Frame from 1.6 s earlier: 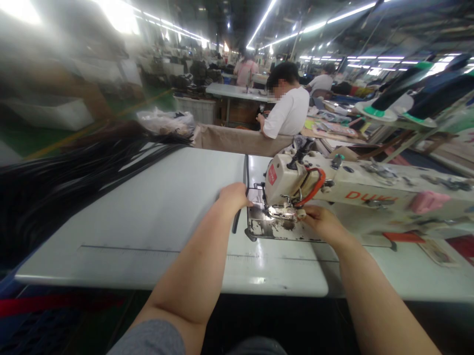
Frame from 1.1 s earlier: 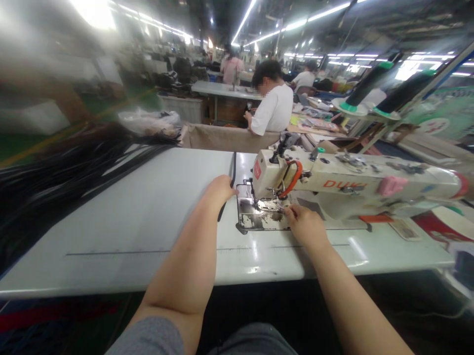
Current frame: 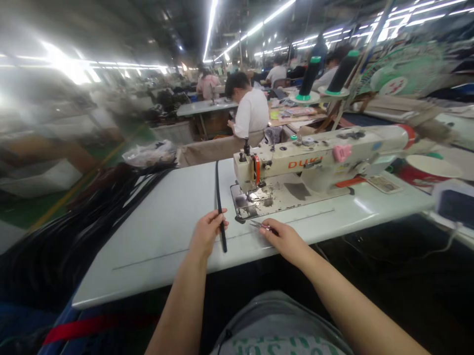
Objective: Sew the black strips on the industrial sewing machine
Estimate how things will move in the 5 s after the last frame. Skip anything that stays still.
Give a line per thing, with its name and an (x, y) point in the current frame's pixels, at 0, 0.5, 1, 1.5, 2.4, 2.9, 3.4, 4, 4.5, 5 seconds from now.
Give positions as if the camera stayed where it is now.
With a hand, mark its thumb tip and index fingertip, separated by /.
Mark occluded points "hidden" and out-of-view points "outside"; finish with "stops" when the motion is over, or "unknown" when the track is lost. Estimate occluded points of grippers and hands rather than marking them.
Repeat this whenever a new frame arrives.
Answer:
long black strip: (219, 202) (228, 209) (227, 212) (229, 212) (233, 218) (238, 216) (235, 218) (233, 219) (237, 204) (244, 196)
metal thread snips: (264, 227) (244, 224) (245, 236) (240, 234) (250, 236) (254, 239) (256, 237) (261, 236) (265, 262) (269, 241)
left hand: (226, 213)/(226, 210) (239, 231)/(233, 214) (240, 238)/(233, 222) (243, 240)/(237, 227) (244, 245)/(244, 241) (255, 254)/(256, 247) (247, 249)/(248, 234) (248, 243)/(245, 237) (245, 222)/(249, 224) (240, 215)/(229, 200)
right hand: (260, 228)/(262, 232) (248, 228)/(250, 227) (243, 232)/(248, 244) (243, 235)/(248, 243) (247, 237)/(252, 240) (247, 242)/(249, 247) (253, 236)/(259, 245) (254, 233)/(264, 243) (259, 244)/(243, 235) (269, 231)/(251, 217)

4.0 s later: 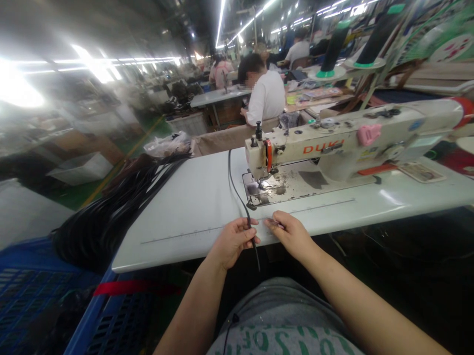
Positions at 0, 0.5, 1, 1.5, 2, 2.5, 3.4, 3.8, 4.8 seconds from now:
long black strip: (244, 205) (249, 191) (256, 183) (254, 183) (254, 180) (260, 187) (260, 190) (261, 190) (246, 155)
metal thread snips: (273, 223) (275, 246) (280, 227) (275, 222) (270, 213) (270, 211) (270, 211) (272, 215) (276, 216)
left hand: (259, 228)/(257, 223) (257, 208)/(260, 212) (252, 203)/(241, 188) (259, 203)/(256, 188) (261, 207)/(254, 189) (259, 202)/(258, 190) (259, 200)/(257, 188) (255, 197)/(253, 187) (253, 203)/(263, 195)
right hand: (266, 219)/(275, 230) (270, 230)/(254, 220) (281, 218)/(263, 204) (276, 213)/(262, 206) (273, 210)/(263, 203) (273, 208)/(262, 200) (271, 208)/(262, 200) (271, 209)/(263, 203) (277, 209)/(265, 202)

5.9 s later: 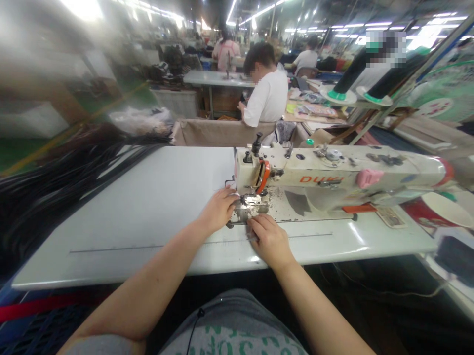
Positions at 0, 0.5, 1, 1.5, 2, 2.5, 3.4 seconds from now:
long black strip: (235, 158) (234, 157) (222, 167) (221, 171) (212, 180) (216, 186) (211, 193)
metal thread snips: (253, 236) (253, 236) (253, 234) (253, 234) (252, 235) (260, 224) (252, 221)
left hand: (233, 204)/(241, 198) (241, 189)/(247, 187) (236, 198)/(237, 197) (234, 203)/(237, 202) (237, 210)/(240, 207) (244, 221)/(244, 217) (237, 219)/(239, 223)
right hand: (255, 230)/(246, 223) (256, 230)/(248, 225) (255, 230)/(248, 226) (254, 229)/(249, 226) (254, 229)/(249, 226) (266, 227)/(256, 222) (253, 225)/(253, 223)

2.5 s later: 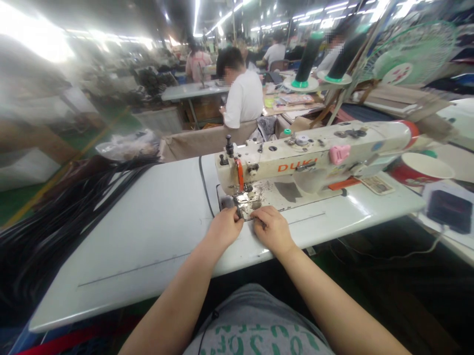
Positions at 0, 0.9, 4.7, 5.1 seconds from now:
long black strip: (207, 192) (203, 200) hidden (220, 187)
right hand: (260, 221)/(250, 218) (249, 222)/(249, 220) unknown

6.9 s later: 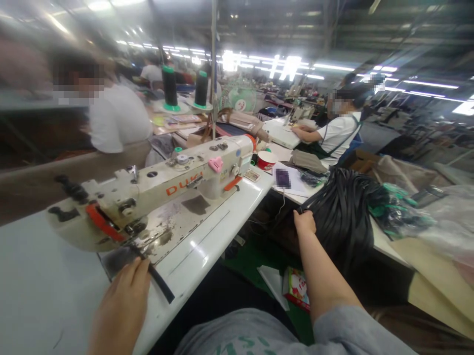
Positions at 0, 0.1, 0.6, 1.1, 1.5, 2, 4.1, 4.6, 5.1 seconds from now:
long black strip: (157, 278) (157, 279) (159, 282) (163, 278) (155, 264) (133, 250) (112, 227) (106, 228) (61, 229)
long black strip: hidden hidden (289, 226) (283, 224) (289, 218) (275, 208) (147, 272) (144, 267) (137, 271)
metal thread snips: (301, 210) (301, 209) (307, 216) (300, 220) (278, 223) (267, 217) (182, 278) (177, 276) (169, 268)
left hand: (144, 276)/(147, 260) (144, 275)/(147, 260) (144, 275)/(149, 257) (147, 274)/(149, 260) (142, 275)/(151, 259) (142, 272)/(151, 260) (123, 231)/(123, 220) (120, 228)/(120, 219) (82, 231)/(86, 239)
right hand: (295, 210)/(302, 211) (296, 209)/(301, 211) (294, 213)/(295, 216) (286, 211)/(283, 219) (265, 220)/(265, 225) (252, 217)/(256, 216) (167, 285)/(162, 272) (167, 282)/(158, 272) (159, 272)/(157, 268)

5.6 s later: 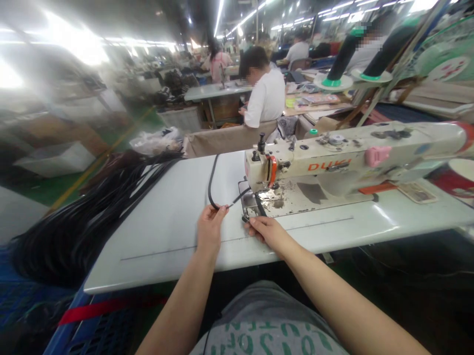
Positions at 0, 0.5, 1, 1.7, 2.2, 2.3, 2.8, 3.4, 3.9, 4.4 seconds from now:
long black strip: (210, 187) (203, 195) (209, 200) (53, 304) (50, 307) hidden hidden hidden hidden hidden
long black strip: (260, 205) (260, 205) (258, 201) (252, 187) (252, 188) (253, 188) (255, 196) (259, 206) (271, 234) (266, 217)
metal thread snips: (249, 223) (233, 221) (265, 231) hidden hidden hidden (262, 232) (263, 236) (328, 191) (341, 138)
left hand: (225, 206)/(221, 206) (221, 229)/(217, 227) (213, 236)/(213, 230) (34, 303)/(37, 300) (54, 297)/(36, 306) (62, 285)/(49, 288) (241, 273)/(238, 236) (252, 226)/(256, 215) (252, 222)/(262, 211) (250, 221)/(262, 210)
right hand: (247, 216)/(245, 227) (233, 213)/(234, 228) (270, 230)/(265, 214) (268, 227)/(265, 213) (268, 227)/(265, 213) (269, 227)/(265, 213) (269, 230)/(265, 213) (269, 234)/(265, 215) (321, 178)/(315, 167) (334, 135)/(333, 130)

